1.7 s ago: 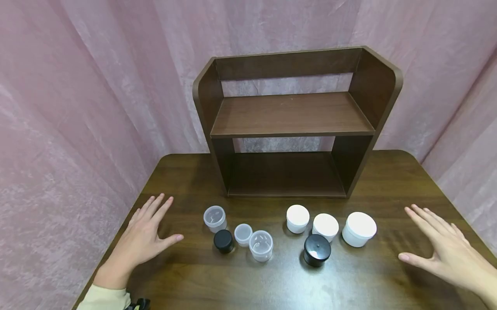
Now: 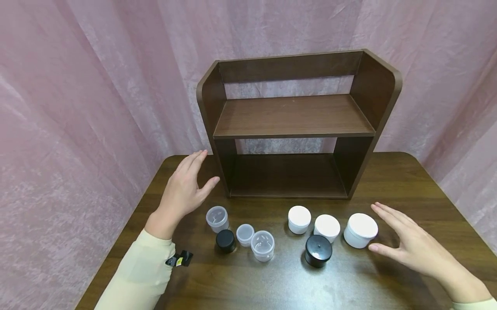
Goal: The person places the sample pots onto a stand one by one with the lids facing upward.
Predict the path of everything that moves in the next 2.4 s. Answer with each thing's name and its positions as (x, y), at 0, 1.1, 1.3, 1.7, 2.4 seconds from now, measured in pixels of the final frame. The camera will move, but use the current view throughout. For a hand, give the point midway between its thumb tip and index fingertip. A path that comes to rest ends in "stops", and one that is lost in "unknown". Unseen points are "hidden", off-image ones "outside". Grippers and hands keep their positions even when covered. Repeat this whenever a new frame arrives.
left hand: (210, 165) (213, 130) (211, 132) (211, 134) (213, 128)

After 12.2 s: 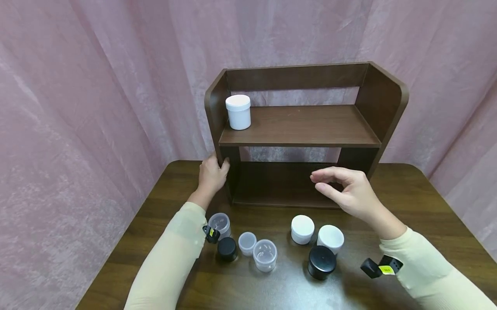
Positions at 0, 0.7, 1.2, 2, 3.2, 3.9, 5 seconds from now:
medium white lidded pot: (330, 239) (330, 239) (330, 239) (330, 239) (331, 240) (334, 239) (342, 225)
left hand: (224, 158) (224, 157) (224, 158) (224, 158) (224, 172) stops
right hand: (313, 184) (335, 217) (333, 224) (332, 235) (330, 241) (333, 238) (342, 220)

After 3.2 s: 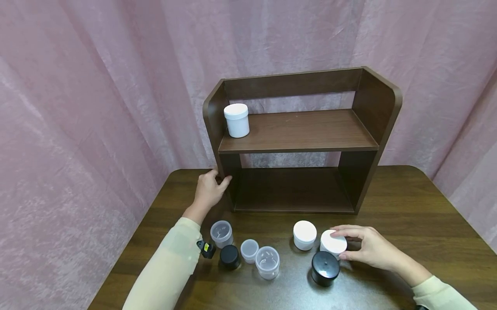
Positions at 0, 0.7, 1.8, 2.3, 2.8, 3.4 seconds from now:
medium white lidded pot: (333, 244) (336, 243) (343, 229) (334, 218) (315, 193) (284, 165)
right hand: (332, 246) (335, 242) (343, 223) (334, 212) (316, 188) (286, 161)

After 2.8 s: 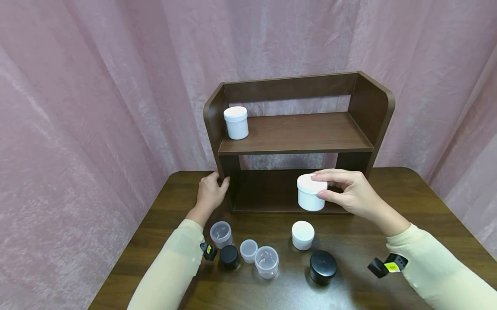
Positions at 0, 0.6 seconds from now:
medium white lidded pot: (312, 192) (282, 166)
right hand: (313, 188) (284, 162)

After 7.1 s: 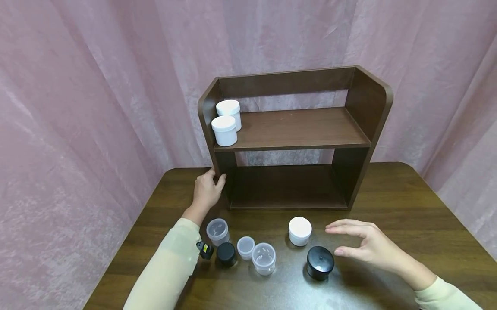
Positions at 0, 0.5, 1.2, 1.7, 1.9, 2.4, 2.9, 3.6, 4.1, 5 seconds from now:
large black lidded pot: (320, 263) (320, 263) (320, 263) (321, 263) (320, 263) (319, 262) (318, 257) (321, 241) (321, 229) (315, 191)
right hand: (328, 241) (324, 255) (321, 262) (321, 265) (320, 265) (318, 262) (318, 257) (321, 238) (323, 224) (317, 186)

